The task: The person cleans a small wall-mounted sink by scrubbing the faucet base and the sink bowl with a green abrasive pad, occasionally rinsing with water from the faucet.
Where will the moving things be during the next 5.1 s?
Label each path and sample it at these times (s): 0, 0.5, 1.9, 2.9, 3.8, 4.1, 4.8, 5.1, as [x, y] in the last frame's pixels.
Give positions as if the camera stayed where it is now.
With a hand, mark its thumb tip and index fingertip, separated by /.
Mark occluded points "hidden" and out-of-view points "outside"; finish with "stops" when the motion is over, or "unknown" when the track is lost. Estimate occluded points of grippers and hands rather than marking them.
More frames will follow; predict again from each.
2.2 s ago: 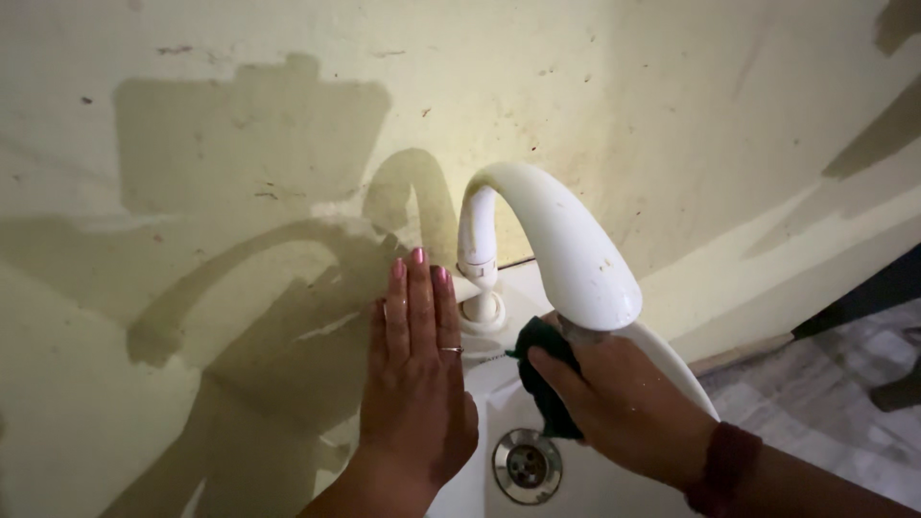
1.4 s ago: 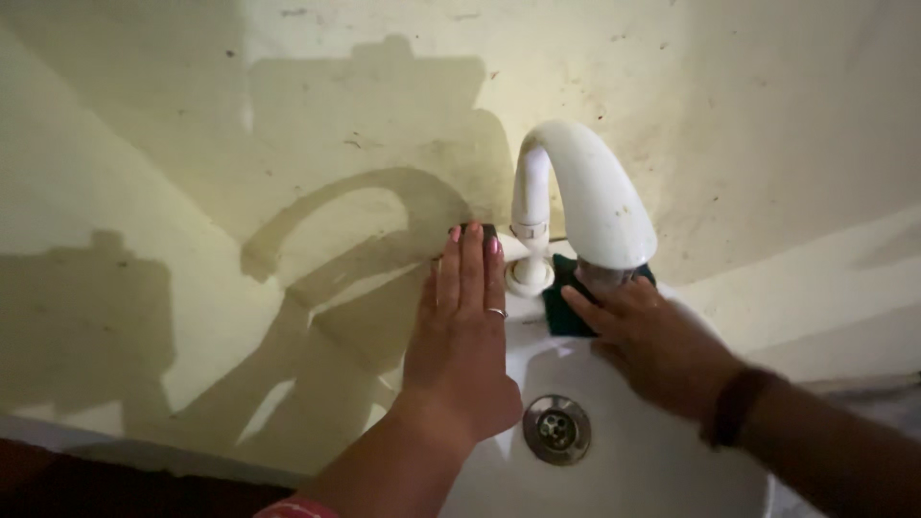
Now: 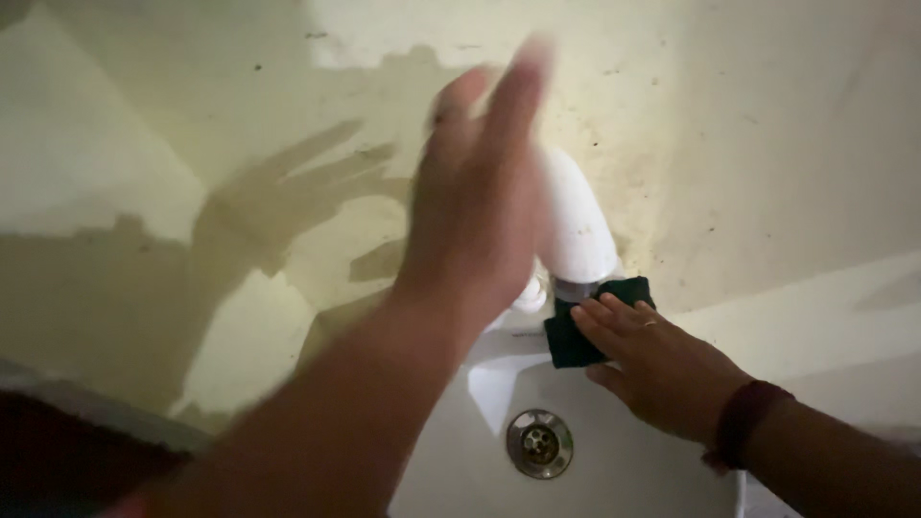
green scouring pad: [596, 322] [587, 347] [605, 309] [602, 320] [600, 304] [609, 316] [608, 316] [613, 331]
white curved faucet spout: [570, 201] hidden [456, 130] stops
left hand: [551, 120]/[519, 62] [613, 244]/[598, 76] [512, 366]/[485, 240] [497, 376]/[482, 239] [492, 387]/[487, 240] [497, 385]/[487, 239] [505, 386]/[489, 242] [506, 386]/[489, 245]
right hand: [592, 372]/[575, 306] [597, 376]/[577, 319] [611, 366]/[595, 312] [579, 402]/[585, 301] [602, 392]/[585, 284] [616, 417]/[597, 299] [607, 414]/[593, 295] [605, 434]/[595, 315]

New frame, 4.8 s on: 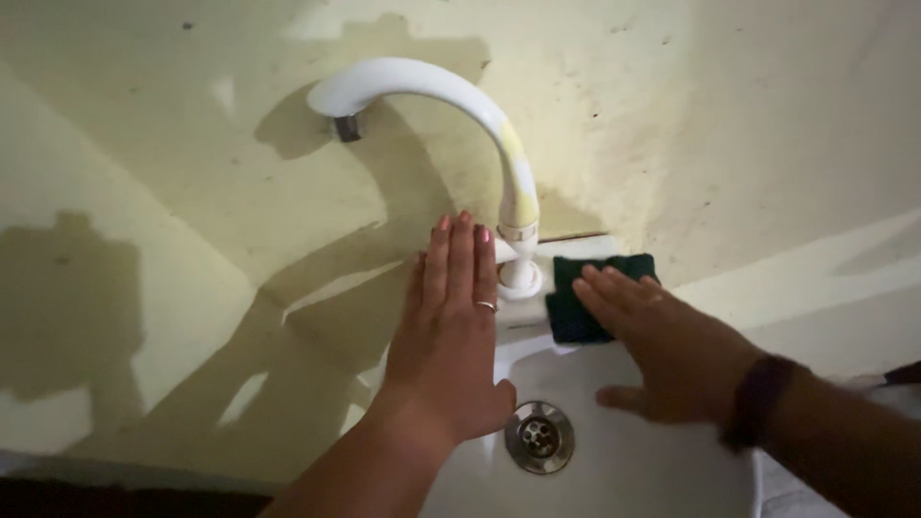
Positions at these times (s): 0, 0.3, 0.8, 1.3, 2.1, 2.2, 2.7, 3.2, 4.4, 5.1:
green scouring pad: [599, 298] [604, 313] [598, 312] [575, 273] [578, 275] [583, 298] [584, 301] [588, 313] [588, 296] [588, 286]
left hand: [500, 380]/[478, 228] [502, 379]/[479, 231] [506, 384]/[479, 234] [499, 382]/[478, 235] [498, 370]/[479, 240] [497, 353]/[480, 234] [502, 365]/[484, 252] [512, 379]/[483, 239] [507, 383]/[487, 242] [511, 395]/[489, 240]
right hand: [600, 397]/[583, 278] [600, 417]/[585, 298] [607, 420]/[583, 299] [580, 374]/[554, 263] [580, 384]/[555, 258] [593, 413]/[565, 283] [581, 408]/[560, 283] [578, 417]/[565, 289] [581, 400]/[566, 277] [596, 385]/[569, 269]

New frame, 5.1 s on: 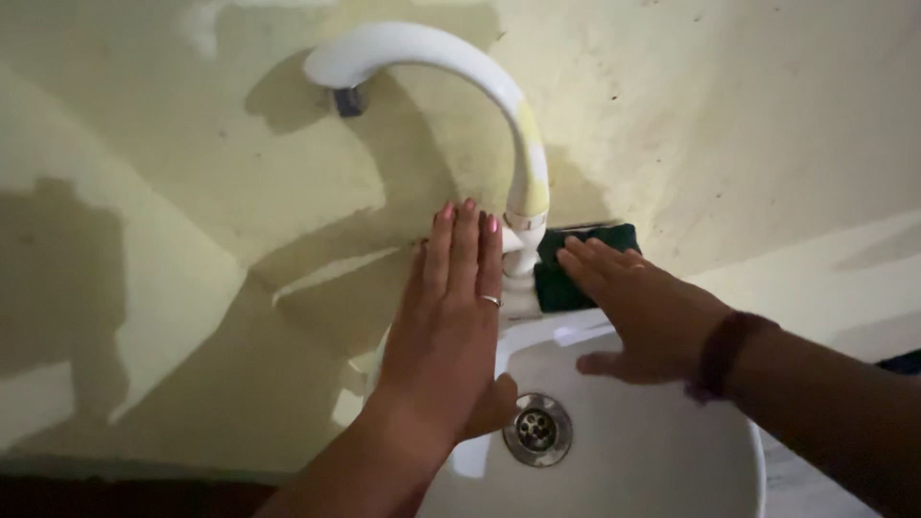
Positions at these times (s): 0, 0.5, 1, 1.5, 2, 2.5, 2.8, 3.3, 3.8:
left hand: [501, 372]/[485, 214] [512, 362]/[485, 219] [476, 290]/[478, 216] [482, 346]/[475, 209] [470, 363]/[481, 218] [472, 309]/[480, 206] [472, 304]/[471, 211] [474, 299]/[479, 211] [477, 289]/[484, 214]
right hand: [587, 366]/[565, 248] [570, 375]/[549, 256] [579, 384]/[562, 257] [587, 385]/[561, 252] [580, 377]/[569, 255] [595, 396]/[566, 267] [586, 378]/[565, 257] [581, 384]/[568, 245] [579, 372]/[565, 243]

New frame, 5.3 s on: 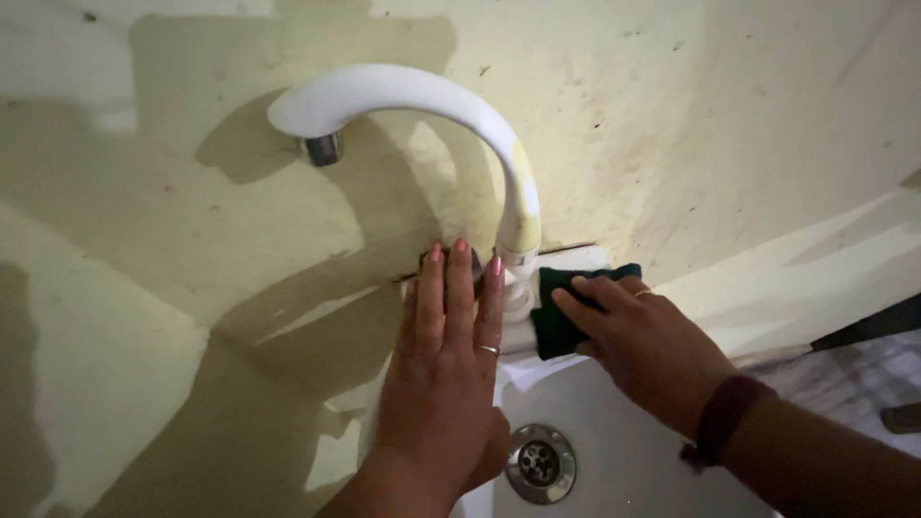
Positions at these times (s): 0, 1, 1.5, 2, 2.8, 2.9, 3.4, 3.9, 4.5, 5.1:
green scouring pad: [580, 308] [585, 312] [589, 313] [587, 317] [598, 317] [597, 316] [606, 314] [586, 306] [570, 304] [597, 315]
left hand: [474, 358]/[483, 263] [472, 347]/[496, 265] [481, 373]/[495, 269] [478, 378]/[490, 268] [478, 412]/[483, 276] [479, 433]/[477, 281] [490, 431]/[487, 269] [476, 422]/[478, 266] [471, 415]/[475, 269] [504, 431]/[493, 284]
right hand: [585, 350]/[558, 289] [584, 358]/[564, 298] [591, 356]/[572, 295] [588, 359]/[571, 299] [607, 353]/[585, 298] [610, 350]/[583, 299] [628, 343]/[595, 291] [612, 339]/[561, 284] [582, 341]/[537, 278] [620, 272]/[580, 231]

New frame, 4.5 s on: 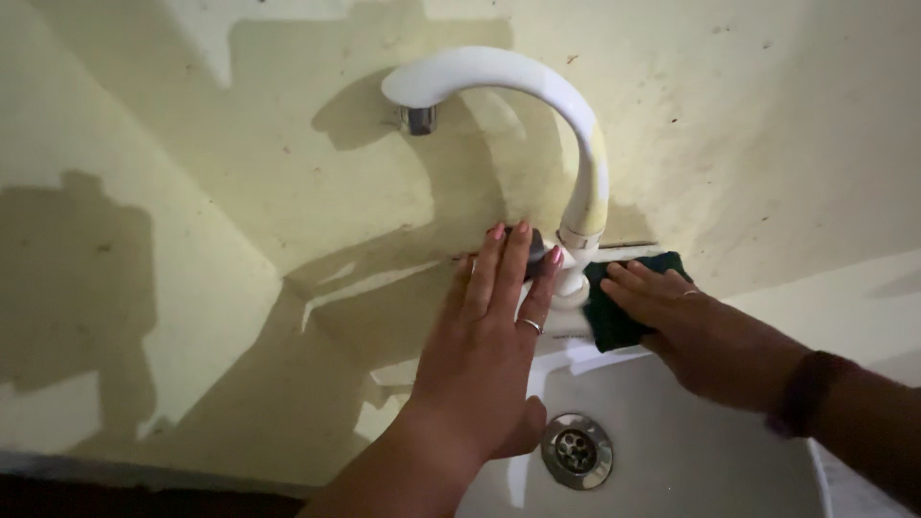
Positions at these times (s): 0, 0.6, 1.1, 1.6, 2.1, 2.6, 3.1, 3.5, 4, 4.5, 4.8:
green scouring pad: [633, 299] [661, 313] [661, 313] [661, 313] [661, 313] [641, 353] [640, 439] [640, 434] [654, 423] [658, 431] [663, 430]
left hand: [530, 391]/[545, 254] [561, 411]/[560, 270] [550, 418]/[561, 277] [556, 416]/[563, 264] [561, 419]/[570, 271] [571, 423]/[565, 269] [570, 414]/[568, 268] [551, 332]/[518, 227] [542, 274]/[517, 244] [538, 274]/[494, 251] [543, 277]/[487, 236]
right hand: [643, 338]/[601, 273] [687, 272]/[647, 231] [731, 213]/[695, 171] [818, 191]/[764, 155] [689, 358]/[670, 328] [688, 371]/[644, 333] [628, 438]/[602, 398] [624, 383]/[591, 399] [639, 382]/[595, 383] [666, 365]/[603, 384] [641, 350]/[597, 407]

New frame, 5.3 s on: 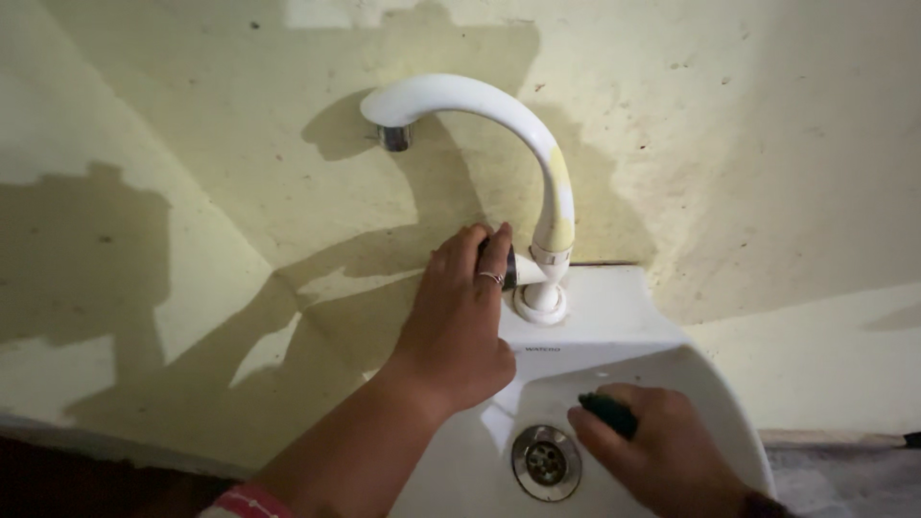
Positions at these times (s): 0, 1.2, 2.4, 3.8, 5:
green scouring pad: [610, 414] [598, 290] [561, 330] [600, 300] [583, 448]
right hand: [568, 415]/[591, 419] [571, 338]/[568, 267] [566, 371]/[531, 334] [589, 366]/[596, 272] [552, 429]/[578, 450]

